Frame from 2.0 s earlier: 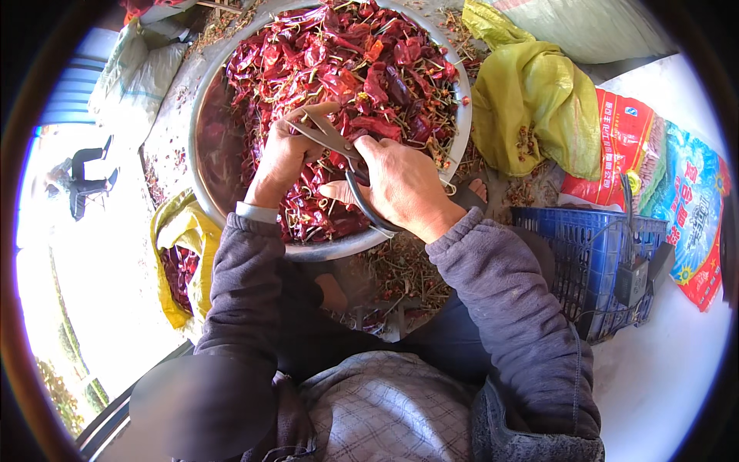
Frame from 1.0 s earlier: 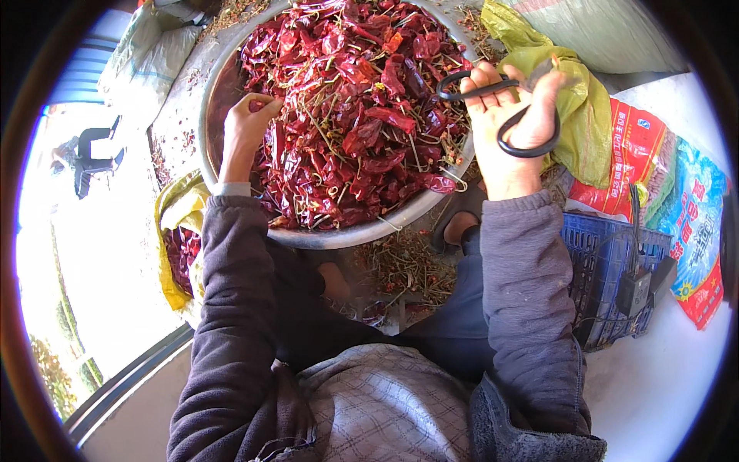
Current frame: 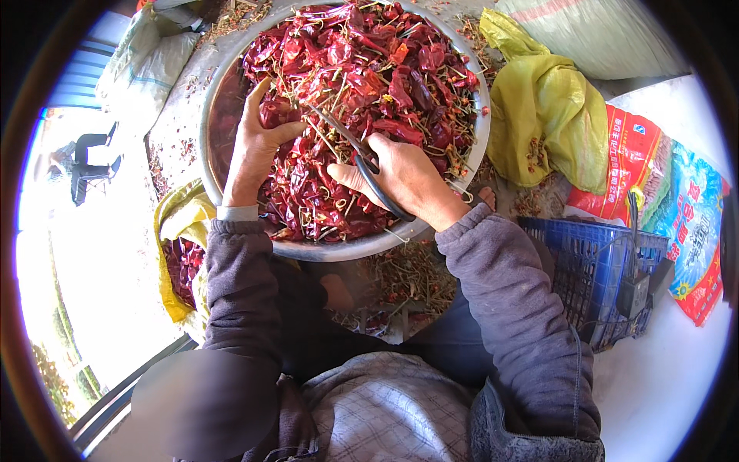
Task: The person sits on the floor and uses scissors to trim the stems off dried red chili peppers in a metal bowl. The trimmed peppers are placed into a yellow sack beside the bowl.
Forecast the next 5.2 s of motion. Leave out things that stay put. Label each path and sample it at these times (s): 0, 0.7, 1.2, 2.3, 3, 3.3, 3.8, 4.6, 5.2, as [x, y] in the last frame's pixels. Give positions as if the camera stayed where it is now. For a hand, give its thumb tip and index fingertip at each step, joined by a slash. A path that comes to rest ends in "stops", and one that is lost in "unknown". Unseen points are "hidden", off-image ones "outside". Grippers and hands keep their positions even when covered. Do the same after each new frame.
black-handled scissors: [363, 156] [373, 147] [361, 167] [485, 104] [449, 103] [370, 133] [338, 159] [370, 124] [372, 118]
handful of dried red chilies: [276, 111] [314, 128] [291, 113] [241, 112] [253, 100] [222, 136] [226, 143] hidden hidden
left hand: [302, 124]/[271, 82] [335, 139]/[323, 127] [319, 122]/[300, 105] [265, 108]/[254, 103] [265, 105]/[255, 102] [220, 118]/[219, 118] [221, 134]/[228, 124] [259, 182]/[247, 162] [333, 184]/[317, 160]
right hand: [333, 175]/[376, 166] [344, 162]/[385, 156] [336, 190]/[379, 172] [517, 84]/[468, 87] [452, 80]/[416, 97] [337, 147]/[360, 156] [313, 174]/[351, 171] [347, 121]/[358, 137] [351, 113]/[362, 131]

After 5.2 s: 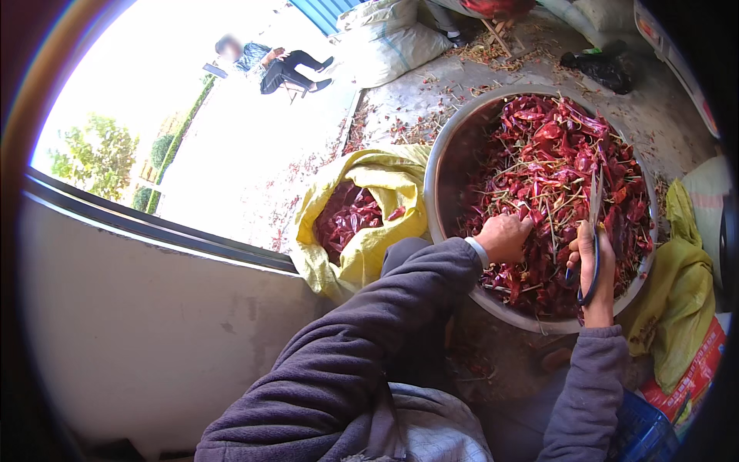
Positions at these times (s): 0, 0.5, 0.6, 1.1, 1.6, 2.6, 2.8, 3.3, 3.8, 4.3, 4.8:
black-handled scissors: [592, 233] [584, 239] [582, 236] [582, 230] [575, 226] [558, 240] [558, 235] [602, 232] [559, 246] [561, 254] [563, 247]
handful of dried red chilies: hidden [518, 183] [520, 185] [556, 212] [551, 206] [537, 207] [536, 202] [531, 204] [533, 210] [540, 214] [543, 219]
left hand: [519, 254]/[520, 228] [527, 194]/[524, 183] [532, 195]/[527, 183] [565, 222]/[565, 210] [562, 210]/[560, 208] [543, 219]/[549, 202] [547, 213]/[550, 202] [536, 200]/[539, 197] [544, 201]/[549, 200] [551, 208]/[554, 208] [556, 208]/[559, 219]
right hand: [587, 221]/[578, 236] [569, 228]/[571, 240] [568, 232]/[570, 242] [564, 230]/[566, 227] [556, 231]/[564, 223] [547, 247]/[563, 249] [544, 241]/[559, 252] [597, 217]/[582, 239] [542, 248]/[566, 254] [543, 259]/[570, 261] [547, 254]/[574, 254]

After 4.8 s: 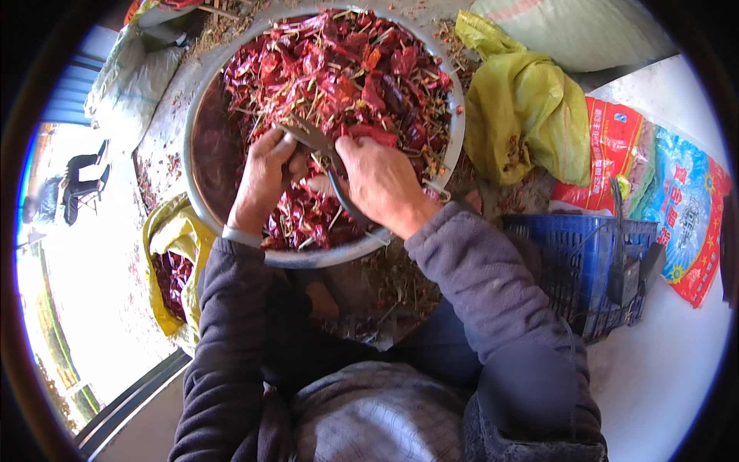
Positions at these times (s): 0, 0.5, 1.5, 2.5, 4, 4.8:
black-handled scissors: [330, 159] [336, 164] [348, 176] [348, 178] [395, 136] [323, 171]
handful of dried red chilies: [289, 152] [290, 156] [302, 163] [295, 162] [268, 83] [279, 149]
left hand: [293, 132]/[307, 138] [293, 136]/[306, 141] [312, 145]/[318, 156] [303, 146]/[314, 149] [276, 94]/[269, 84] [299, 153]/[284, 149]
right hand: [314, 182]/[351, 153] [317, 195]/[352, 157] [328, 197]/[367, 177] [325, 204]/[363, 173] [388, 114]/[369, 143] [302, 196]/[342, 172]

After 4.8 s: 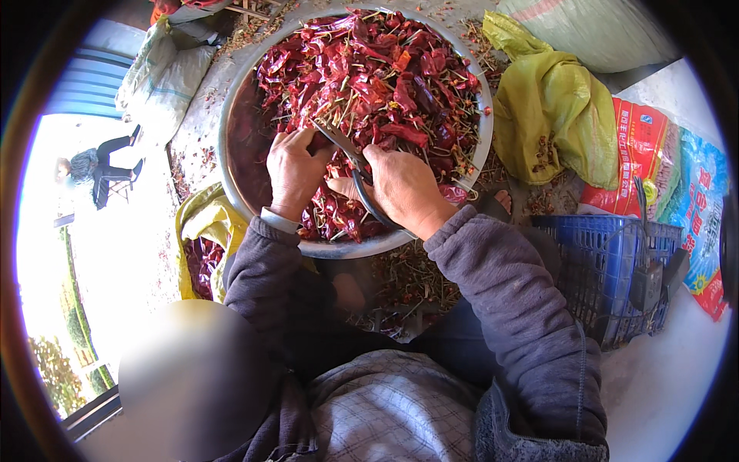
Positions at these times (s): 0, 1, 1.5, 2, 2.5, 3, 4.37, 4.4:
black-handled scissors: [356, 165] [495, 90] [496, 105] [452, 113] [353, 163] [362, 158] [442, 100] [443, 101]
handful of dried red chilies: [314, 143] [288, 128] [279, 131] [265, 124] [296, 144] [312, 132] [200, 256] [199, 253]
left hand: [333, 148]/[319, 143] [304, 125]/[301, 123] [283, 131]/[278, 128] [278, 125]/[272, 118] [318, 146]/[313, 134] [328, 134]/[323, 125] [203, 248]/[193, 244] [206, 246]/[193, 241]
right hand: [336, 187]/[375, 166] [532, 64]/[471, 60] [532, 85]/[468, 83] [451, 74]/[427, 91] [329, 183]/[373, 161] [343, 158]/[356, 185] [456, 64]/[419, 82] [455, 65]/[418, 83]

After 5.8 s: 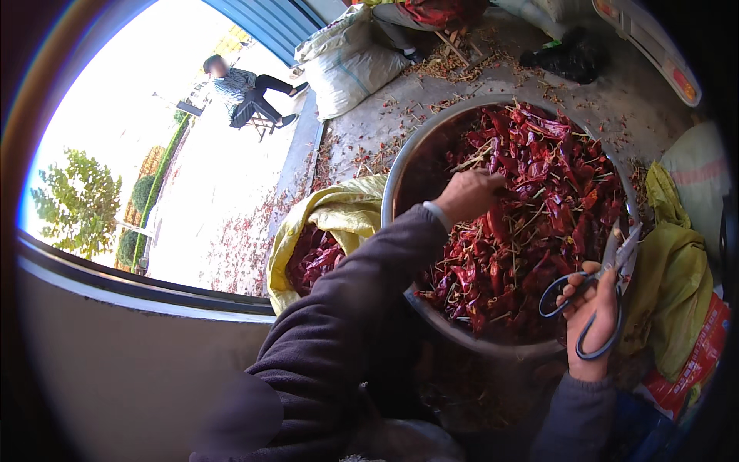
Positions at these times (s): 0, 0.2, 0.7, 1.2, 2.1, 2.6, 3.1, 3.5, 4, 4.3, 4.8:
black-handled scissors: [603, 283] [586, 273] [596, 262] [549, 261] [526, 263] [528, 274] [635, 288] [640, 289] [631, 283] stops
handful of dried red chilies: [495, 210] [534, 244] [549, 230] [534, 230] [498, 214] [503, 216] [510, 239] [442, 158] [442, 162] [414, 143] [445, 173]
forked dry stalk: hidden hidden hidden hidden hidden hidden hidden hidden hidden [440, 152] [493, 380]
left hand: [494, 200]/[499, 188] [525, 252]/[543, 246] [546, 239]/[549, 207] [541, 242]/[539, 225] [508, 225]/[508, 212] [517, 226]/[523, 221] [524, 253]/[526, 251] [454, 167]/[450, 158] [452, 170]/[447, 163] [433, 147]/[432, 147] [463, 181]/[461, 179]
right hand: [613, 270]/[588, 263] [575, 256]/[564, 263] [576, 254]/[578, 249] [518, 269]/[538, 248] [507, 277]/[537, 270] [508, 280]/[517, 289] [666, 282]/[640, 262] [663, 289]/[635, 266] [655, 279]/[624, 260] [656, 267]/[631, 256] [654, 267]/[629, 261]

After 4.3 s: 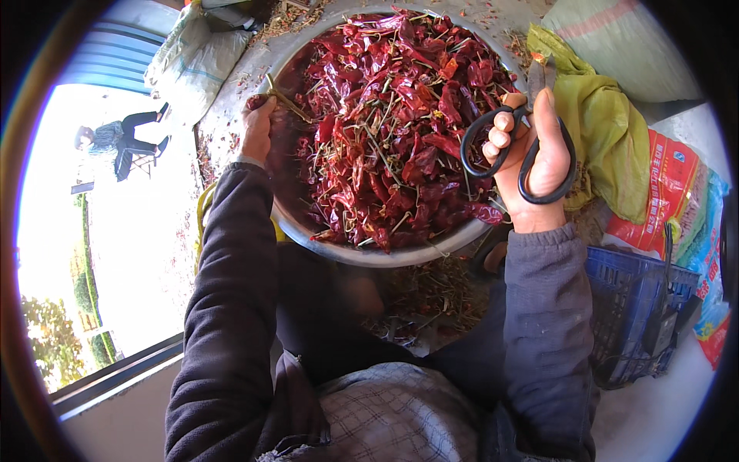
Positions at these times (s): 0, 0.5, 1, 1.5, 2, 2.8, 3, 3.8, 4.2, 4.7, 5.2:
black-handled scissors: [531, 120] [528, 125] [527, 113] [440, 140] [439, 136] [420, 138] [427, 132] [450, 122] [414, 151] [404, 162] [406, 161]
handful of dried red chilies: [256, 104] [286, 115] [295, 109] [387, 150] [400, 140] [381, 150] [379, 147] [357, 136] [330, 130] [327, 132] [341, 135]
forked dry stalk: [284, 99] [437, 289] hidden hidden hidden hidden hidden hidden hidden hidden hidden
left hand: [275, 98]/[275, 98] [305, 112]/[307, 112] [313, 113]/[308, 102] [401, 167]/[413, 151] [417, 161]/[409, 137] [400, 156]/[405, 150] [403, 152]/[408, 147] [380, 148]/[387, 130] [351, 125]/[356, 121] [346, 122]/[353, 123] [362, 131]/[369, 130]
right hand: [550, 98]/[510, 97] [545, 97]/[509, 103] [540, 86]/[502, 91] [404, 150]/[407, 157] [418, 140]/[412, 140] [400, 161]/[409, 142] [409, 157]/[416, 140] [416, 129]/[431, 125] [397, 169]/[430, 156] [391, 179]/[420, 155] [395, 176]/[422, 162]

